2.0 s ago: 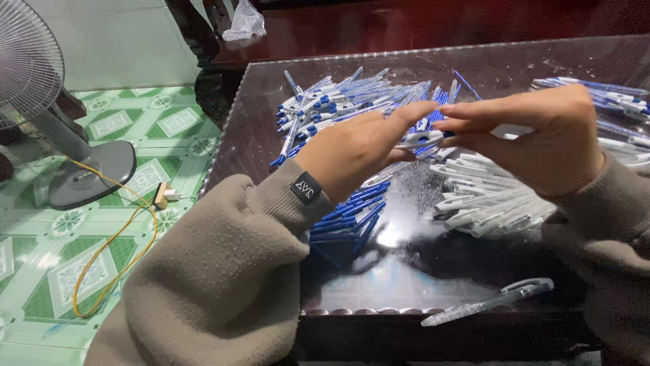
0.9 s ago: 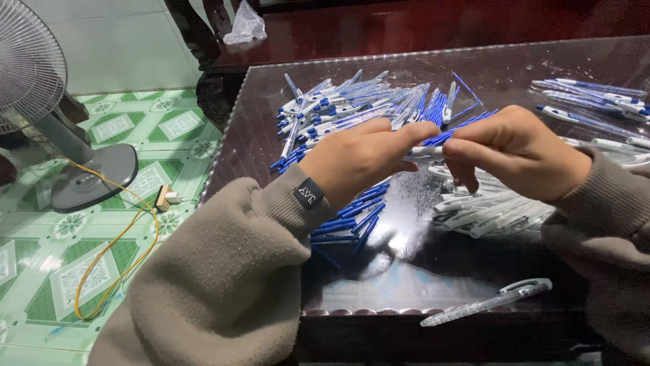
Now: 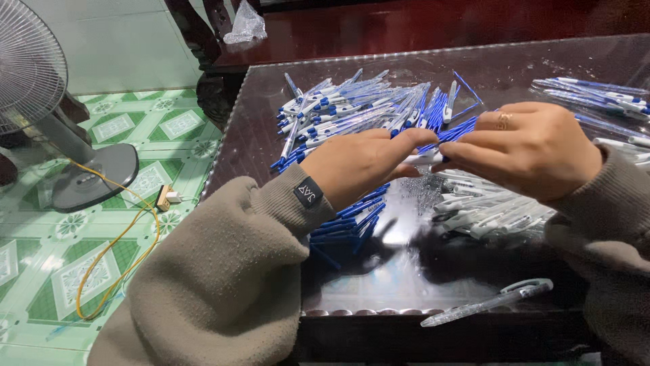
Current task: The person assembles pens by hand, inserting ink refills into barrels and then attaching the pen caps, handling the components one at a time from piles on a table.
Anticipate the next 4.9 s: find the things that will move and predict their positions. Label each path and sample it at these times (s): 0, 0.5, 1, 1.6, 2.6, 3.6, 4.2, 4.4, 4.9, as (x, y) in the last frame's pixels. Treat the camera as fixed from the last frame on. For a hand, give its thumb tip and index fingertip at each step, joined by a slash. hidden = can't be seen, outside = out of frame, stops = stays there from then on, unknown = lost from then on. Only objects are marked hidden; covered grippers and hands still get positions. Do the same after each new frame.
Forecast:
white and blue pen: (421, 159) (415, 165) (433, 134) (588, 95) hidden hidden hidden hidden hidden
clear pen barrel with white clip: (487, 303) (487, 303) (487, 303) (487, 303) (497, 193) (417, 133) (405, 134) (409, 138) (429, 141)
left hand: (416, 174)/(431, 138) (424, 184)/(436, 107) (437, 181)/(438, 98) (415, 149)/(397, 113) (451, 223)/(444, 207) (405, 139)/(402, 142) (392, 137)/(386, 139) (394, 141)/(389, 143) (415, 145)/(423, 155)
right hand: (453, 167)/(446, 149) (460, 132)/(439, 142) (464, 137)/(451, 118) (600, 98)/(611, 87) (442, 191)/(434, 187) (420, 187)/(419, 188) (454, 119)/(462, 121) (454, 124)/(456, 126) (468, 129)/(477, 108)

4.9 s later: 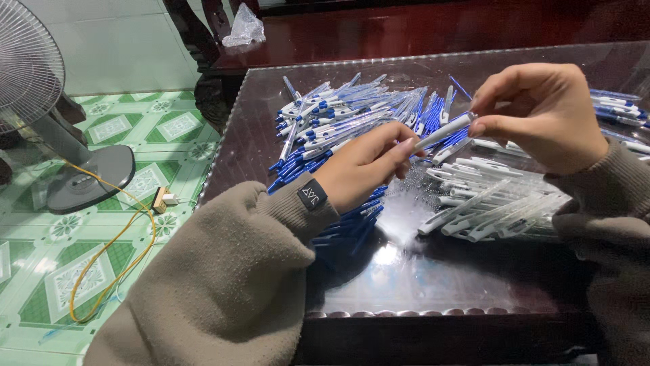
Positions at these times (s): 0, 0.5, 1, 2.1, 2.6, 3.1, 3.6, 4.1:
blue ink refill: hidden hidden hidden hidden hidden (503, 49) (534, 49) (499, 82)
left hand: (412, 145)/(420, 155) (411, 139)/(421, 153) (406, 140)/(419, 159) (410, 124)/(408, 159) (413, 130)/(408, 164) (425, 141)/(402, 163) (418, 147)/(415, 148) (427, 144)/(443, 137)
right hand: (464, 130)/(473, 109) (464, 117)/(464, 104) (467, 117)/(478, 78) (435, 154)/(425, 145) (452, 140)/(454, 135) (487, 70)/(498, 62) (553, 31)/(553, 30) (505, 75)/(510, 64)

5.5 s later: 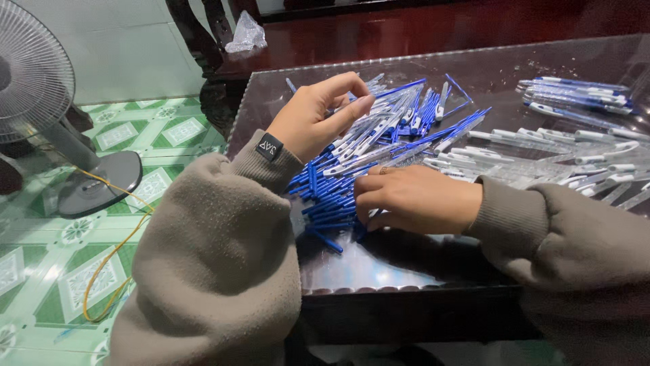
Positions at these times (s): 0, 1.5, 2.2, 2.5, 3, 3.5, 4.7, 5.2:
clear pen barrel with white clip: (340, 109) (356, 107) (356, 107) (351, 101) (357, 101) (362, 109) (387, 105) (391, 105)
blue ink refill: (391, 90) (396, 93) (405, 88) (404, 81) (393, 92) hidden hidden hidden
blue pen plunger cap: hidden (442, 71) (465, 58) (464, 52) (433, 75) (409, 97) (424, 96) (432, 98)
left hand: (370, 102)/(373, 108) (371, 104)/(370, 110) (382, 102)/(377, 109) (376, 96)/(372, 105) (381, 98)/(369, 112) (385, 108)/(374, 115) (385, 116)/(380, 109) (393, 126)/(398, 94)
right hand: (365, 233)/(369, 221) (448, 67)/(441, 61) (470, 53)/(466, 45) (464, 49)/(464, 38) (432, 80)/(429, 74) (428, 97)/(411, 92) (426, 99)/(426, 97) (437, 72)/(447, 118)

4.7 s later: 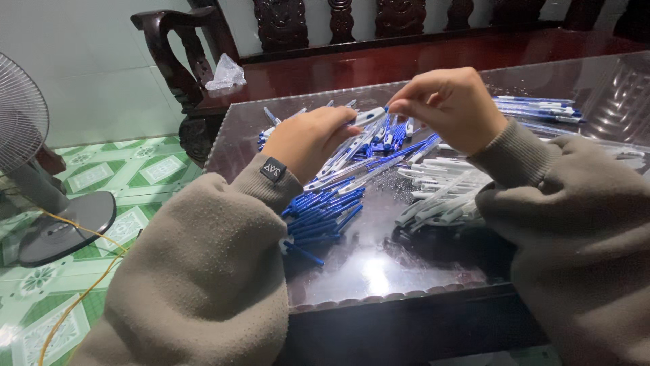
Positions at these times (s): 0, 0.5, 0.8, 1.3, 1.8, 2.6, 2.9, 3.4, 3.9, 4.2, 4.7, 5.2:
clear pen barrel with white clip: (357, 120) (361, 120) (363, 118) (367, 119) (379, 104) (536, 109) hidden hidden hidden hidden hidden hidden
clear pen barrel with white clip: hidden hidden hidden hidden hidden hidden hidden (496, 131) (399, 125) (331, 109) (334, 118) (337, 129)
left hand: (355, 128)/(351, 123) (364, 138)/(365, 108) (362, 132)/(350, 123) (369, 136)/(365, 128) (375, 151)/(363, 108) (360, 148)/(347, 136) (361, 154)/(346, 145) (362, 155)/(346, 146) (409, 148)/(416, 125) (334, 114)/(327, 123) (339, 121)/(324, 136) (344, 128)/(328, 143)
right hand: (390, 110)/(390, 109) (397, 87)/(411, 127) (392, 98)/(401, 108) (401, 95)/(415, 121) (399, 102)/(396, 102) (559, 111)/(567, 102) (496, 144)/(497, 141) (493, 129)/(503, 134) (406, 128)/(414, 104) (369, 182)/(365, 157) (371, 192)/(355, 180) (374, 195)/(367, 188)

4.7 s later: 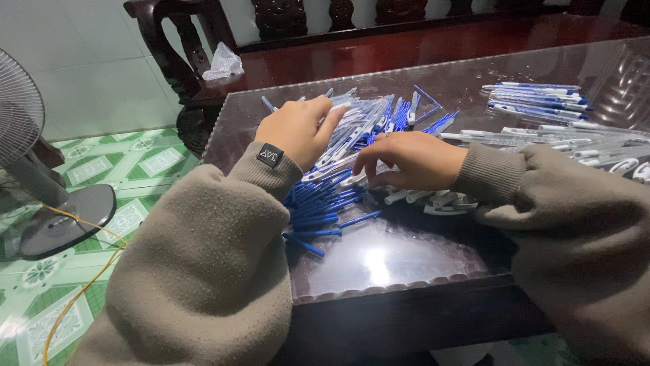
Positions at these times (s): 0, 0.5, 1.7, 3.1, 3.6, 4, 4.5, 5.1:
clear pen barrel with white clip: (335, 106) (338, 117) (364, 105) (364, 113) (361, 111) (364, 117) (367, 115) (334, 92)
blue ink refill: hidden hidden hidden (399, 148) (391, 72) (421, 58) (411, 73) (356, 66)
blue pen plunger cap: (359, 220) (359, 220) (359, 220) (359, 220) (359, 220) (359, 220) (359, 220) (396, 143)
left hand: (340, 109)/(325, 125) (346, 116)/(329, 132) (367, 108)/(373, 123) (367, 106)/(377, 118) (372, 114)/(370, 123) (377, 122)/(381, 121) (379, 114)/(385, 120) (343, 80)/(340, 102)
right hand: (374, 183)/(357, 170) (377, 186)/(370, 179) (397, 83)/(392, 84) (411, 140)/(409, 135) (405, 94)/(395, 74) (410, 66)/(420, 49) (392, 101)/(404, 77) (362, 238)/(354, 220)

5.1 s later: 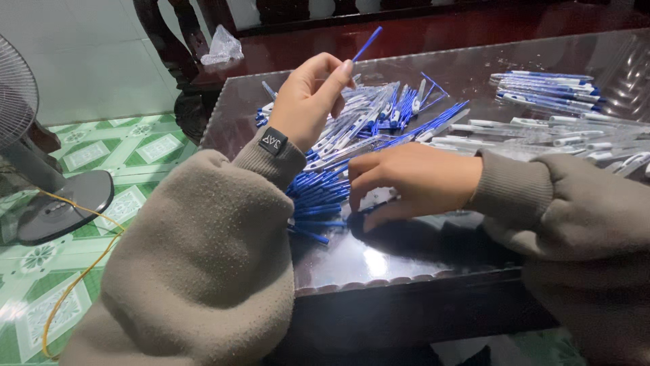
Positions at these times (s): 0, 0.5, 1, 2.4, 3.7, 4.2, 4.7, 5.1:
clear pen barrel with white clip: (340, 77) (354, 90) (363, 95) (373, 101) (396, 99) (400, 103) (383, 96) (456, 32)
blue ink refill: (364, 49) (387, 70) (404, 74) hidden hidden hidden hidden hidden
blue pen plunger cap: (406, 131) (447, 52) (447, 34) (408, 88) hidden hidden (423, 78) hidden
left hand: (350, 64)/(346, 87) (370, 85)/(363, 108) (385, 91)/(375, 114) (392, 114)/(377, 99) (404, 118)/(387, 102) (407, 119)/(392, 108) (409, 109)/(388, 94) (399, 100)/(368, 39)
right hand: (366, 231)/(358, 212) (443, 32)/(419, 33) (456, 26)/(448, 23) (411, 91)/(403, 92) (417, 91)/(431, 110) (425, 81)/(447, 121) (434, 74)/(430, 77) (516, 6)/(516, 34)

